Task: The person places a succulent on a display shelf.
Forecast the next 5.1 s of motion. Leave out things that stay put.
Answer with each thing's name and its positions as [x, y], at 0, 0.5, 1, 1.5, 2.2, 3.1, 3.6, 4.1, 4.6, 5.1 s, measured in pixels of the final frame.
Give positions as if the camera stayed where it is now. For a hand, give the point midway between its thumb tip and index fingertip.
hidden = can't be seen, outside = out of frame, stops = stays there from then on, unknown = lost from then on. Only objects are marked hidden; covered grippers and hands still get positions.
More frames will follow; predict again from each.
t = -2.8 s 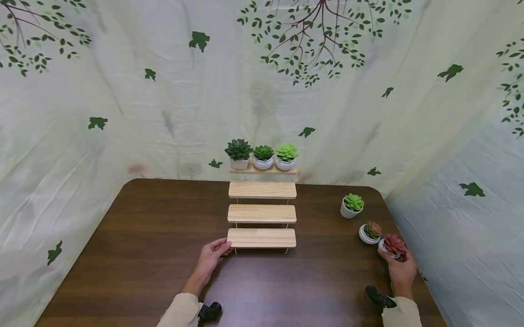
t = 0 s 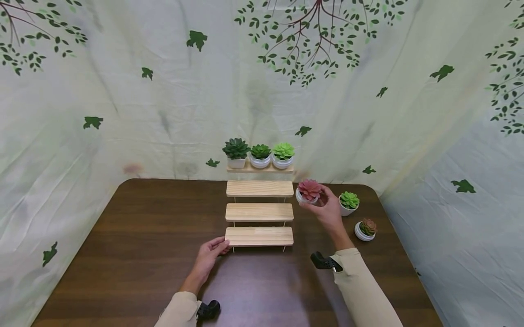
red succulent in white pot: [309, 192] [286, 187] [265, 184] [249, 183] [237, 182] stops
right hand: [299, 194] [277, 189] [256, 186] [241, 185] [229, 184] [242, 186] [266, 188] [298, 194] [326, 200] [349, 208]

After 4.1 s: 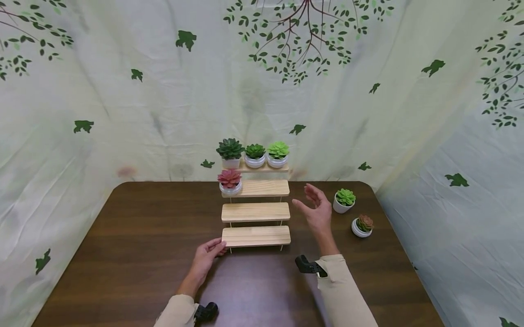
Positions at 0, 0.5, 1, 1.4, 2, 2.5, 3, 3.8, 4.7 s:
brown-green succulent in white pot: [363, 226] [363, 226] [363, 226] [363, 226] [362, 226] [362, 225] [362, 227] [348, 225] [323, 210]
right hand: [293, 193] [321, 198] [344, 205] [357, 215] [356, 226] [353, 226] [353, 227] [340, 224] [314, 210]

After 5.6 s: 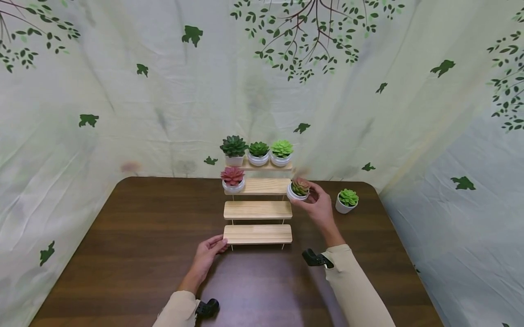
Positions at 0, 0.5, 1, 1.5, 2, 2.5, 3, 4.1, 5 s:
brown-green succulent in white pot: [299, 189] [286, 185] [270, 182] [261, 181] [258, 180] stops
right hand: [290, 191] [277, 186] [262, 183] [254, 181] [251, 181] [250, 180] [275, 180] [342, 193] [337, 202]

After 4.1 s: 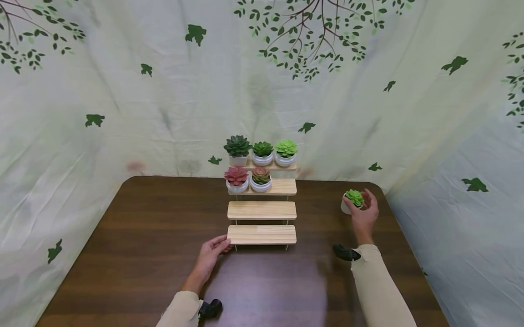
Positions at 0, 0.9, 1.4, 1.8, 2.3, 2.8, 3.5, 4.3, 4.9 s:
light green succulent in white pot: [352, 201] [352, 201] [352, 200] [347, 201] [336, 195] [324, 190] [303, 181] [286, 178] [285, 178]
right hand: [348, 193] [343, 203] [343, 201] [340, 202] [329, 195] [315, 190] [295, 181] [279, 179] [277, 179]

